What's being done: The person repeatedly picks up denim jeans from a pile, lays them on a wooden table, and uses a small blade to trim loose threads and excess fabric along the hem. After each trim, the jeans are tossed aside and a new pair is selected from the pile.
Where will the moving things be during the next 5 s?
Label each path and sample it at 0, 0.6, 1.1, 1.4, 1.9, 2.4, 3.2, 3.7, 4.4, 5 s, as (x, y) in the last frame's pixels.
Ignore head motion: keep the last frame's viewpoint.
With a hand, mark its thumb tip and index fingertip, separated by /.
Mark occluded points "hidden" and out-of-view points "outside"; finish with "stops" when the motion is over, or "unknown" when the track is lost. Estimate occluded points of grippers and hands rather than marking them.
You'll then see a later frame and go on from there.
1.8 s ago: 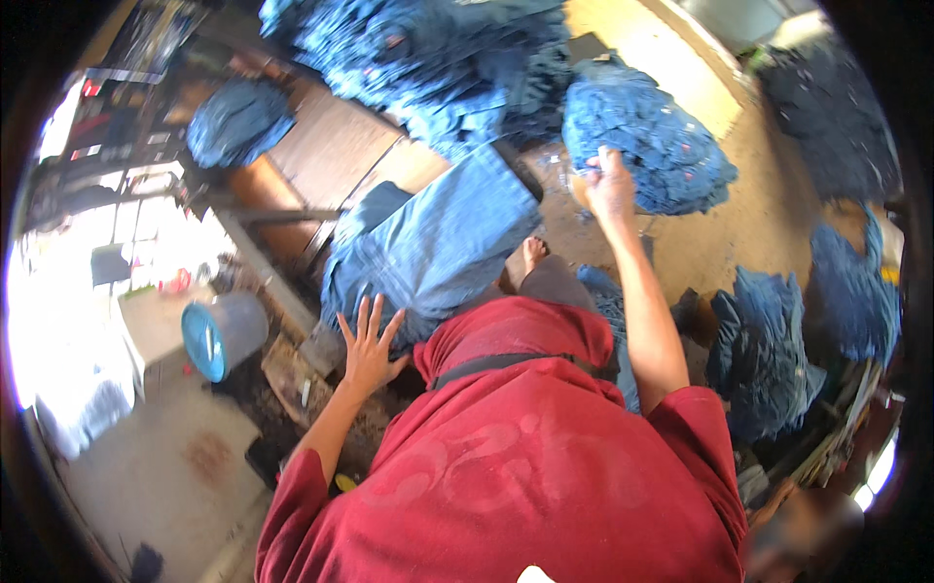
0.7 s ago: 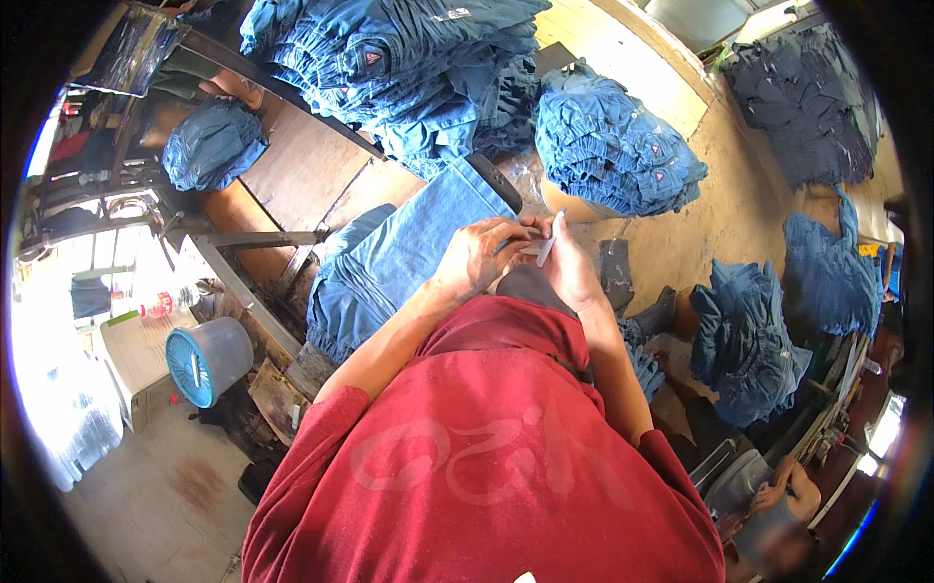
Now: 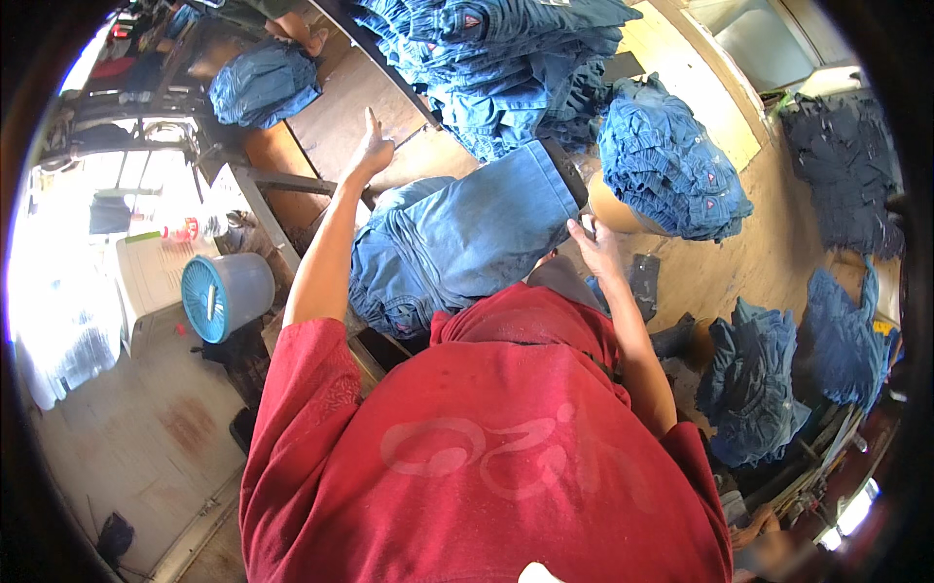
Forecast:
blue denim shorts: (460, 240) (471, 244) (459, 238) (464, 240) (471, 222) (459, 216) (472, 225) stops
small blade: (588, 224) (592, 230) (587, 225) (589, 234) (602, 221) (480, 217) (491, 249) (480, 225) (480, 224) (483, 232)
left hand: (396, 131)/(390, 126) (404, 156)/(416, 164) (428, 184)/(434, 186) (475, 173)/(468, 185) (495, 146)/(477, 162) (496, 140)/(487, 143) stops
right hand: (568, 223)/(579, 226) (570, 233)/(582, 229) (571, 228)/(576, 224) (570, 225)/(576, 224) (583, 211)/(592, 215) (484, 226)/(482, 214) (494, 258)/(489, 242) (489, 241)/(484, 229) (491, 240)/(487, 232) (496, 247)/(490, 239)

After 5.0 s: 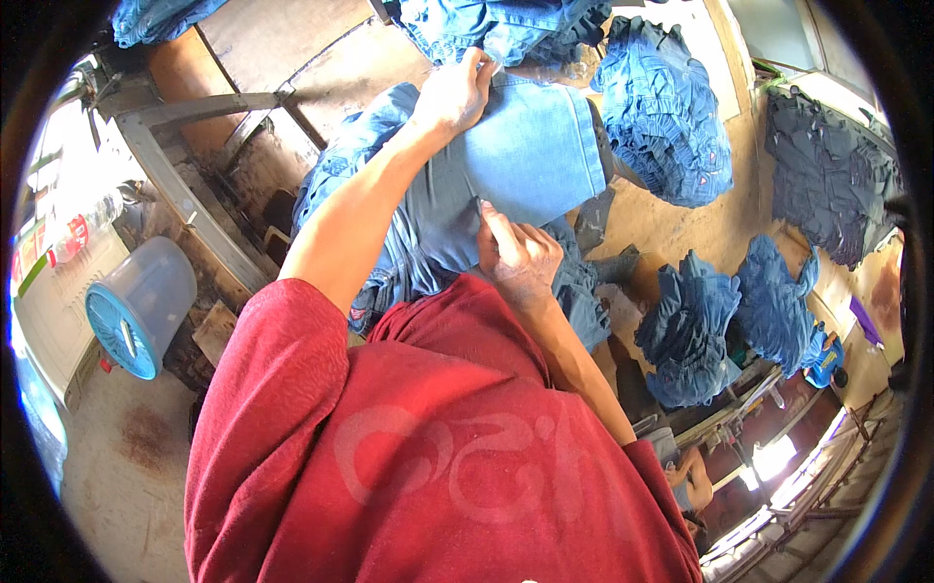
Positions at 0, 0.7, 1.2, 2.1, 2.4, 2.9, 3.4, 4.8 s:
blue denim shorts: (460, 187) (462, 189) (461, 190) (459, 189) (460, 190) (453, 194) (437, 183) (443, 188)
small blade: (480, 204) (493, 226) (493, 221) (496, 216) (494, 218) (564, 211) (504, 197) (508, 205)
left hand: (491, 68)/(480, 62) (492, 67)/(481, 61) (492, 68)/(480, 61) (491, 68)/(479, 61) (490, 69)/(478, 62) (436, 60)/(438, 51) (449, 223)/(443, 215) (455, 214)/(442, 203)
right hand: (494, 226)/(490, 218) (500, 239)/(497, 229) (500, 233)/(500, 227) (500, 230)/(499, 223) (500, 232)/(499, 222) (549, 216)/(555, 199) (505, 194)/(514, 193) (484, 214)/(481, 198)

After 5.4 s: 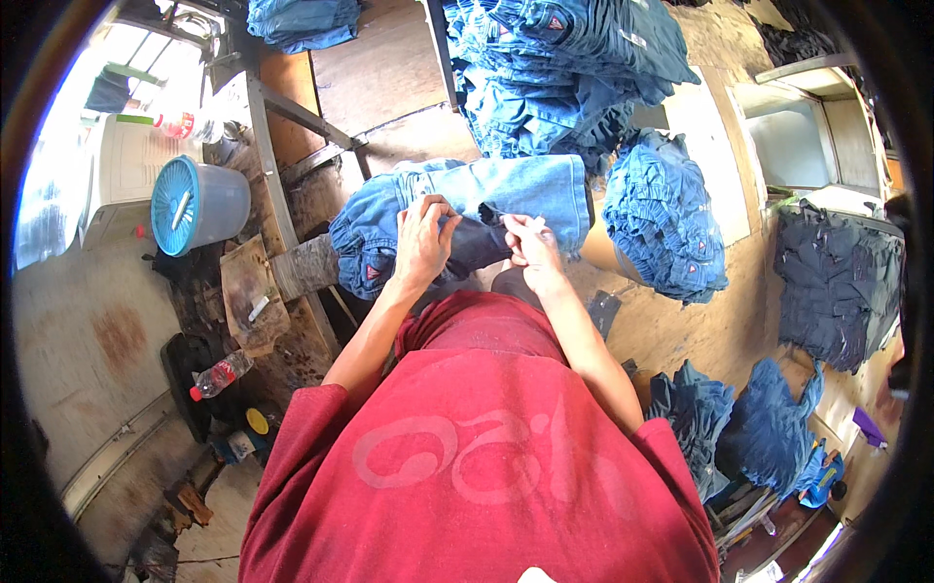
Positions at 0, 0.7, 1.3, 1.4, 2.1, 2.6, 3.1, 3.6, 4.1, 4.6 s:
small blade: (531, 224) (527, 231) (522, 233) (523, 234) (524, 232) (522, 233) (527, 241) stops
left hand: (456, 221)/(450, 212) (484, 233)/(483, 233) (489, 228)/(485, 241) (488, 228)/(484, 241) (490, 234)/(488, 242) (477, 233)/(473, 238) (477, 237)/(472, 249) (488, 242)/(483, 250) stops
right hand: (503, 218)/(498, 222) (511, 224)/(520, 242) (507, 225)/(512, 233) (507, 225)/(512, 234) (510, 226)/(513, 237) (509, 227)/(514, 241) (512, 231)/(517, 244) (509, 233)/(517, 246) (509, 235)/(511, 241) (510, 234)/(519, 249)

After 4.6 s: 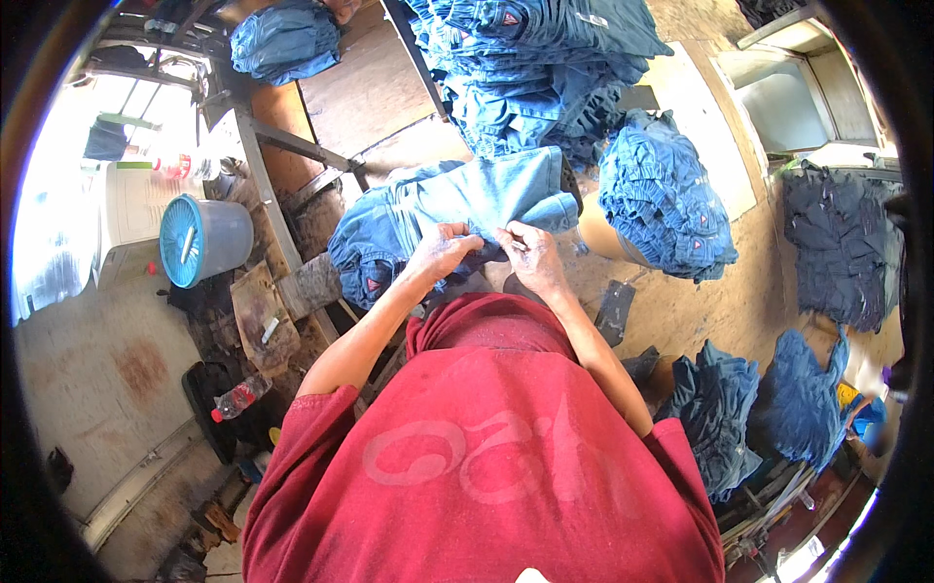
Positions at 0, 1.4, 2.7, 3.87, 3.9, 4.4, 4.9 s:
blue denim shorts: (445, 207) (425, 210) (434, 212) (683, 210) (702, 212) hidden (557, 23)
small blade: (514, 240) (471, 240) (580, 224) (797, 259) (814, 269) hidden (681, 166)
left hand: (476, 242)/(475, 249) (439, 268)/(476, 217) (339, 232)/(334, 214) (573, 167)/(564, 172) (596, 156)/(587, 162) unknown
right hand: (499, 231)/(511, 245) (476, 255)/(480, 254) (576, 222)/(586, 229) (790, 247)/(781, 259) (806, 253)/(796, 264) unknown

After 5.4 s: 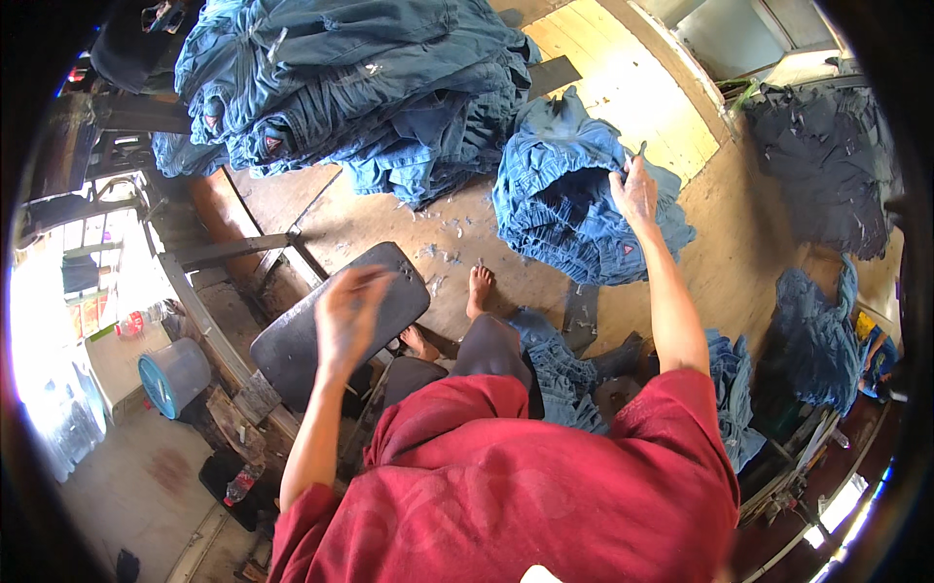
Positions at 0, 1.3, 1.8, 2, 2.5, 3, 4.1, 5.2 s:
blue denim shorts: (591, 197) (354, 309) (347, 311) (350, 313) (330, 332) (329, 335) (336, 334) (328, 332)
small blade: (639, 152) (318, 417) (449, 232) (449, 215) (457, 238) (445, 281) (425, 284) (316, 323)
left hand: (379, 284)/(377, 275) (259, 332)/(271, 330) (308, 337)/(284, 321) (348, 328)/(321, 300) (304, 367)/(273, 345) (208, 307)/(216, 296) (322, 296)/(319, 290) (321, 296)/(312, 289)
right hand: (610, 172)/(627, 168) (318, 423)/(326, 404) (410, 244)/(438, 240) (436, 222)/(444, 220) (437, 243)/(464, 244) (416, 294)/(443, 287) (420, 281)/(430, 288) (322, 335)/(314, 323)

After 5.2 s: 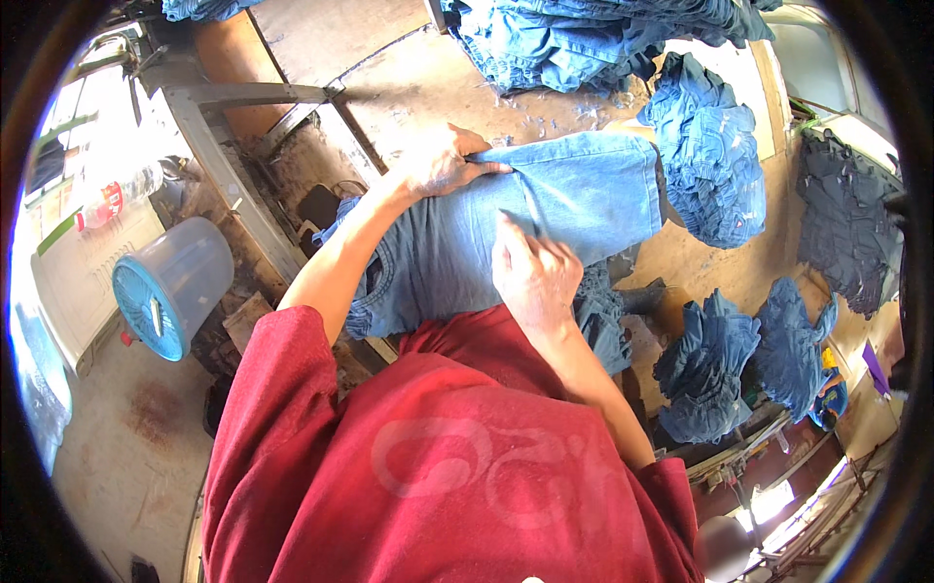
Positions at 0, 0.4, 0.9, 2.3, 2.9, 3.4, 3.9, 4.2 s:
small blade: (502, 214) (517, 274) (504, 206) (508, 214) (513, 231) (516, 234) (519, 233) (518, 221)
right hand: (505, 233)/(502, 213) (524, 283)/(521, 270) (508, 226)/(503, 213) (516, 239)/(511, 227) (520, 250)/(516, 237) (523, 246)/(520, 243) (525, 246)/(525, 249) (525, 244)/(522, 234)

